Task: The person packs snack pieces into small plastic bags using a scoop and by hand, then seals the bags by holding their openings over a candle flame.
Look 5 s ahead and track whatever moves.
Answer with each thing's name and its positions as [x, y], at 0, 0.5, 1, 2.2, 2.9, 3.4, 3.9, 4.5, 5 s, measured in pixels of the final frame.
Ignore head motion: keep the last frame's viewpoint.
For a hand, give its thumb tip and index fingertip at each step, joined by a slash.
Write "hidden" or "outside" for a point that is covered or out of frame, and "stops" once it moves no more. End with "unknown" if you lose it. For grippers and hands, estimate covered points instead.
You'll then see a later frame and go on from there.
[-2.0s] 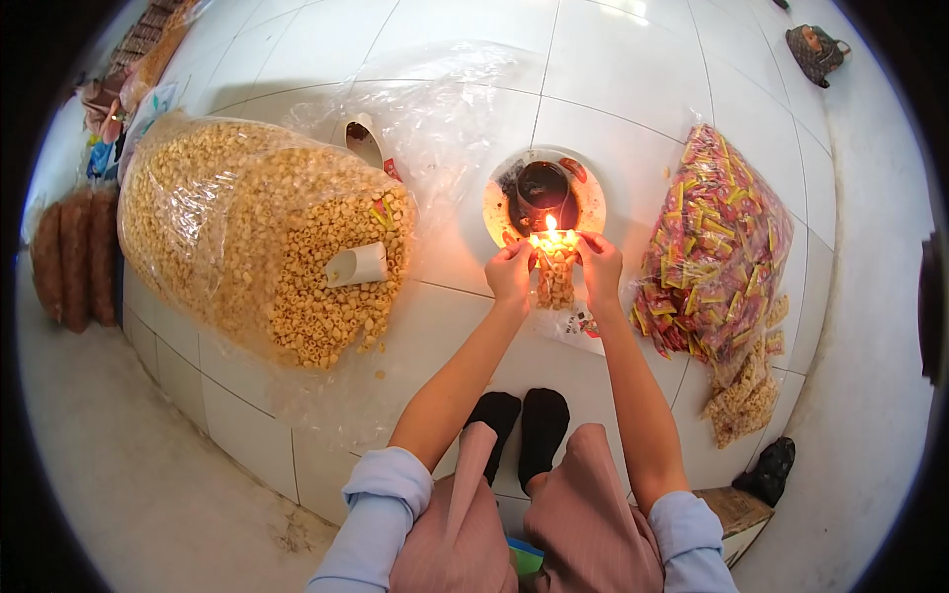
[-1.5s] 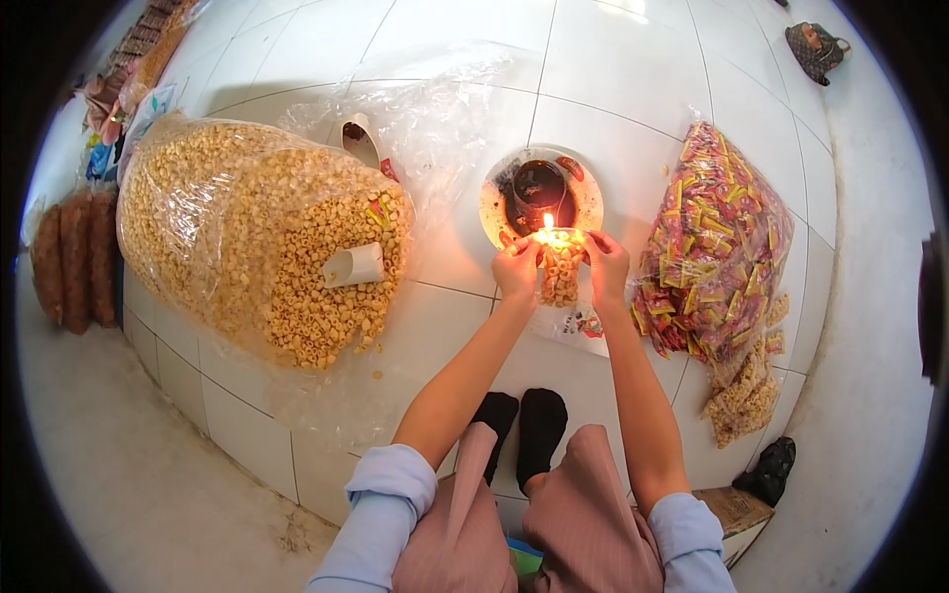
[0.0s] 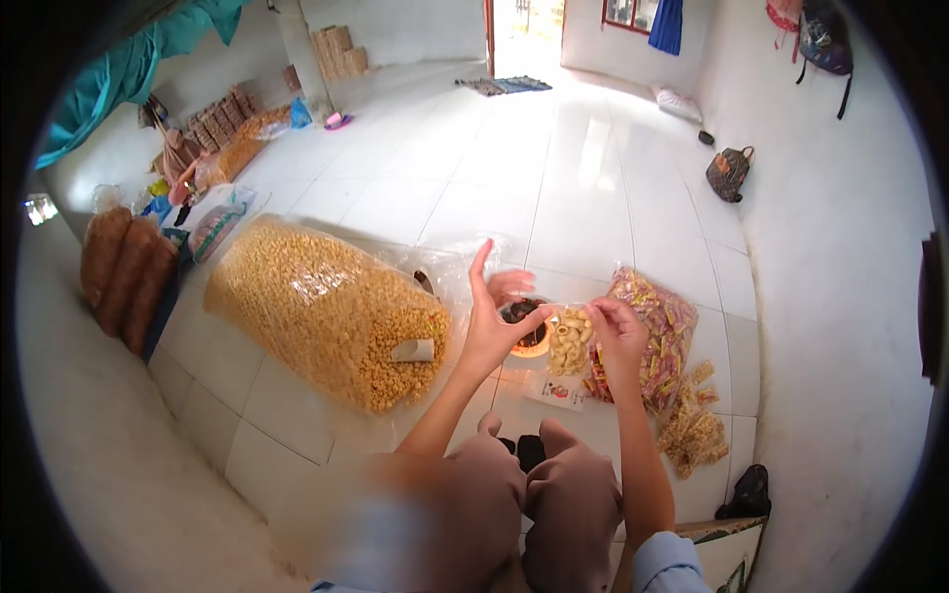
small clear plastic snack bag: [568, 339] [585, 342] [599, 333] [690, 433] hidden hidden hidden hidden hidden
small clear plastic snack bag: hidden hidden hidden hidden hidden [524, 384] [523, 382] [526, 307] [543, 290]
left hand: [543, 302]/[477, 242] [561, 302]/[503, 243] [596, 336]/[581, 293] [693, 428]/[696, 416] [512, 414]/[514, 411] [516, 379]/[514, 375] [516, 376]/[510, 376] [504, 284]/[506, 288] [499, 290]/[503, 282]
right hand: [589, 308]/[590, 304] [616, 308]/[616, 303] [632, 302]/[633, 306] [701, 429]/[709, 428] [571, 403]/[568, 404] [531, 389]/[534, 378] [531, 389]/[535, 379] [566, 295]/[567, 284] [573, 289]/[579, 287]

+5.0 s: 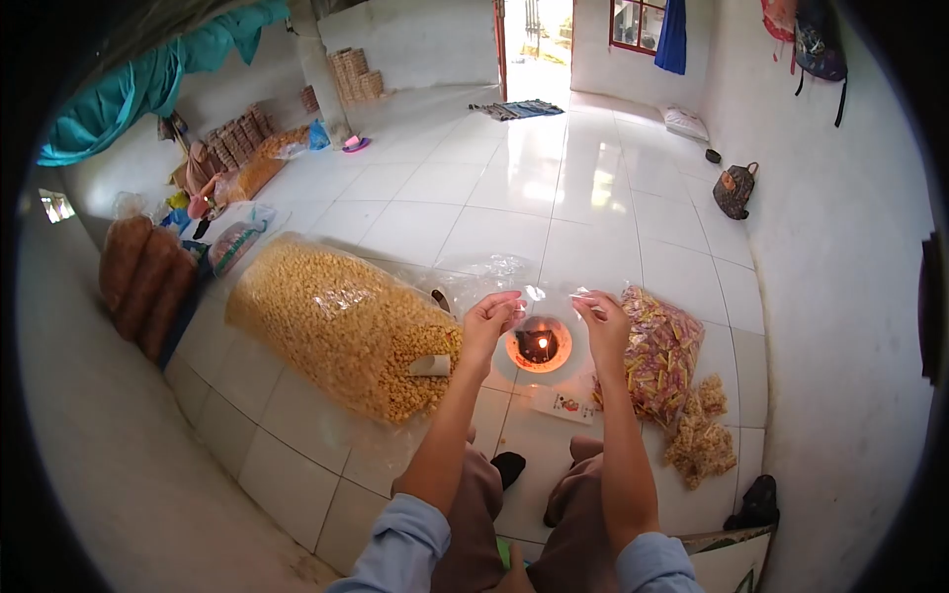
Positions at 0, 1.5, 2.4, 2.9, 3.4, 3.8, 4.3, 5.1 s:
small clear plastic snack bag: [552, 302] [574, 336] [564, 341] [610, 372] [593, 400] [597, 379] [580, 369] [460, 365]
red and yellow seasoning sachet: hidden hidden hidden hidden [630, 382] [617, 361] [580, 363] hidden
left hand: [512, 302]/[516, 296] [563, 347]/[574, 314] [555, 346]/[559, 316] [609, 384]/[601, 369] [598, 406]/[593, 393] [604, 384]/[597, 368] [581, 379]/[578, 357] [462, 378]/[452, 359]
right hand: [579, 302]/[585, 300] [580, 338]/[577, 331] [583, 347]/[575, 330] [626, 368]/[621, 363] [630, 393]/[629, 385] [625, 362]/[629, 363] [585, 360]/[592, 357] [465, 354]/[465, 351]

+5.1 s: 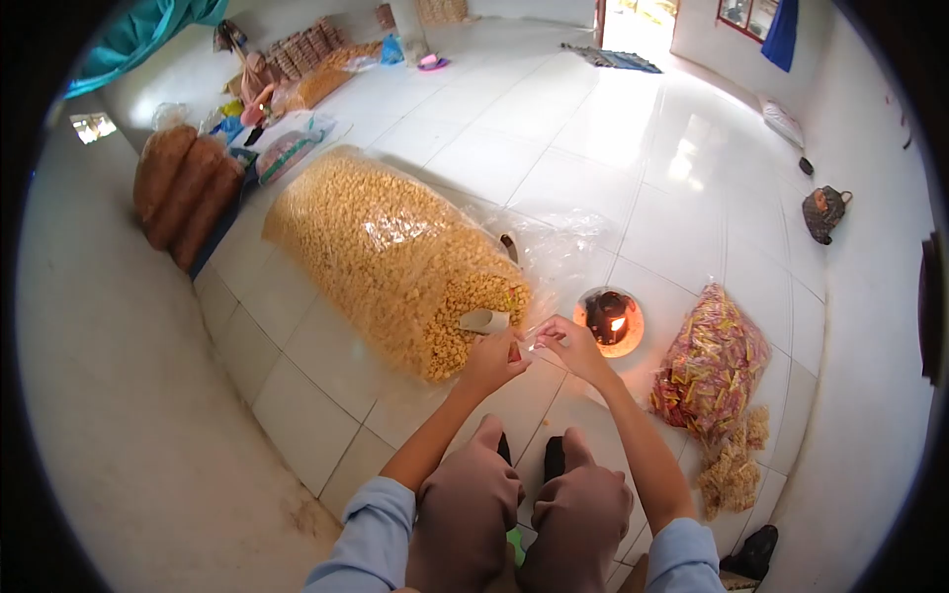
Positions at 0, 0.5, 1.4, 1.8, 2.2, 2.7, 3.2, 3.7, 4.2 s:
small clear plastic snack bag: [529, 347] [460, 351] [455, 345] [459, 327] [468, 306] [464, 307] [441, 319] [447, 321] [462, 320]
white plastic scoop: [485, 322] [480, 322] [487, 324] [493, 300] [491, 270] [480, 275] [501, 322] [497, 318] [497, 287]
left hand: [527, 360]/[520, 336] [466, 353]/[455, 347] [457, 350]/[445, 341] [461, 333]/[447, 324] [472, 312]/[455, 304] [475, 312]/[454, 301] [452, 315]/[444, 313] [459, 319]/[451, 314] [470, 326]/[455, 310]
right hand: [540, 337]/[540, 333] [494, 324]/[494, 303] [498, 330]/[491, 304] [502, 311]/[502, 282] [506, 272]/[489, 245] [497, 266]/[477, 252] [515, 329]/[505, 304] [505, 328]/[502, 300] [511, 293]/[500, 262]

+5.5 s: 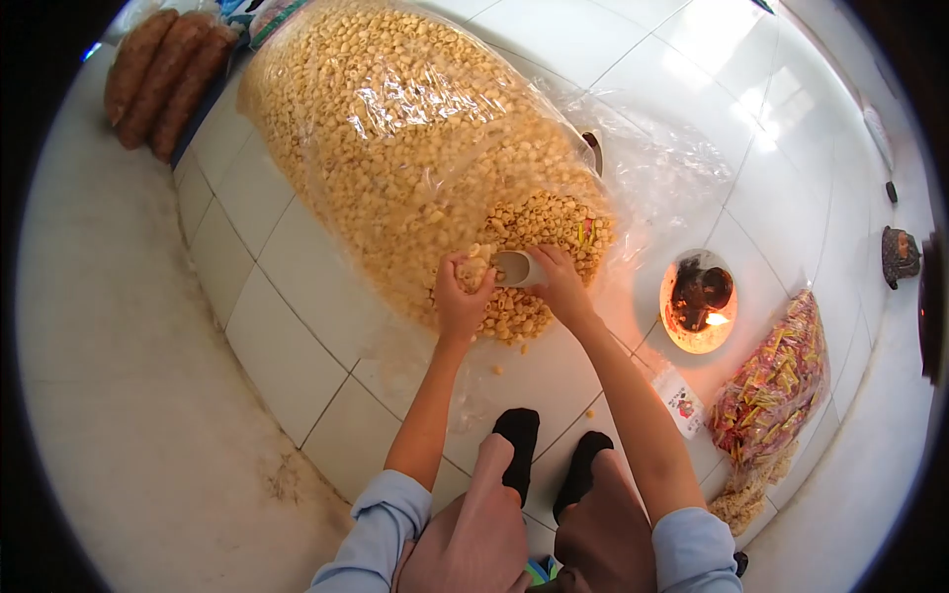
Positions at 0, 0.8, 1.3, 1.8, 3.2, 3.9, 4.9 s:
small clear plastic snack bag: [473, 268] [508, 245] [511, 239] [498, 229] [568, 223] [543, 265] [552, 250]
white plastic scoop: [516, 268] [579, 193] [564, 202] [573, 221] hidden hidden hidden
left hand: [490, 271]/[466, 258] [528, 254]/[500, 229] [531, 251]/[498, 221] [508, 253]/[491, 229] [558, 220]/[554, 206] [530, 243]/[532, 244] [535, 237]/[539, 225]
right hand: [531, 291]/[531, 250] [615, 223]/[603, 157] [609, 226]/[580, 165] [587, 254]/[591, 210] [575, 236]/[582, 207] [553, 242]/[557, 237] [556, 237]/[559, 238]

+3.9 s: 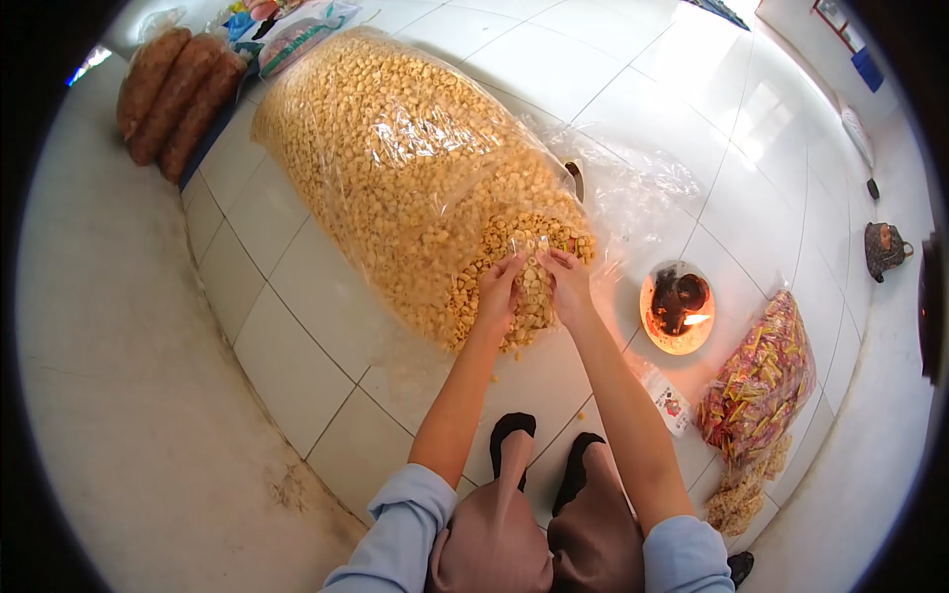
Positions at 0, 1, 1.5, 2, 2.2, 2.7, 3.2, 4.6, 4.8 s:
small clear plastic snack bag: [532, 276] [539, 261] [538, 270] [540, 268] [546, 266] [683, 264] [776, 450] [792, 445] [793, 448]
red and yellow seasoning sachet: hidden hidden hidden hidden hidden hidden [750, 473] [773, 465] [769, 474]
left hand: [520, 257]/[523, 258] [524, 250]/[527, 241] [526, 245]/[533, 241] [526, 247]/[524, 247] [531, 241]/[529, 243] [685, 235]/[659, 235] [815, 423]/[822, 361] [807, 403]/[810, 379] [804, 400]/[803, 375]
right hand: [539, 254]/[543, 252] [542, 250]/[545, 251] [551, 249]/[544, 247] [557, 241]/[550, 238] [551, 262]/[569, 242] [674, 267]/[702, 248] [827, 411]/[825, 400] [837, 417]/[833, 406] [839, 421]/[835, 410]

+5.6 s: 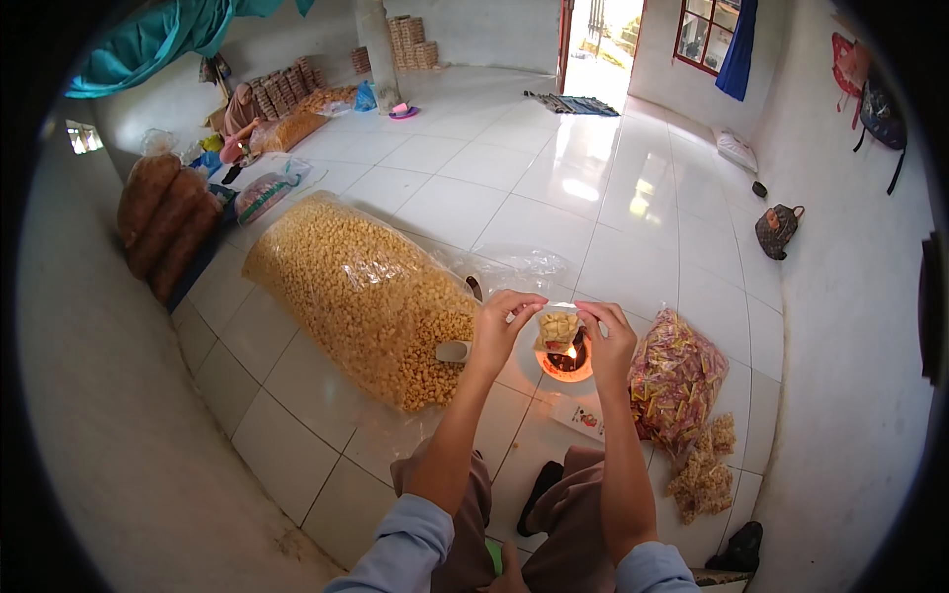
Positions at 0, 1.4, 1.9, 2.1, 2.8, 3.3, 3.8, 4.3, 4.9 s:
small clear plastic snack bag: [558, 329] [602, 373] [578, 390] [573, 395] [568, 390] [570, 381] stops
red and yellow seasoning sachet: [556, 342] [600, 395] [580, 403] [576, 404] [575, 398] [578, 389] [580, 387] [583, 386] [571, 392]
left hand: [537, 307]/[540, 299] [600, 331]/[599, 331] [571, 367]/[569, 370] [564, 372]/[563, 375] [552, 375]/[551, 376] [554, 366]/[554, 368] [557, 361]/[557, 363] stops
right hand: [582, 312]/[583, 306] [626, 333]/[622, 330] [588, 366]/[586, 368] [581, 371]/[579, 373] [572, 368]/[571, 372] [575, 361]/[572, 364] [578, 358]/[576, 361] stops

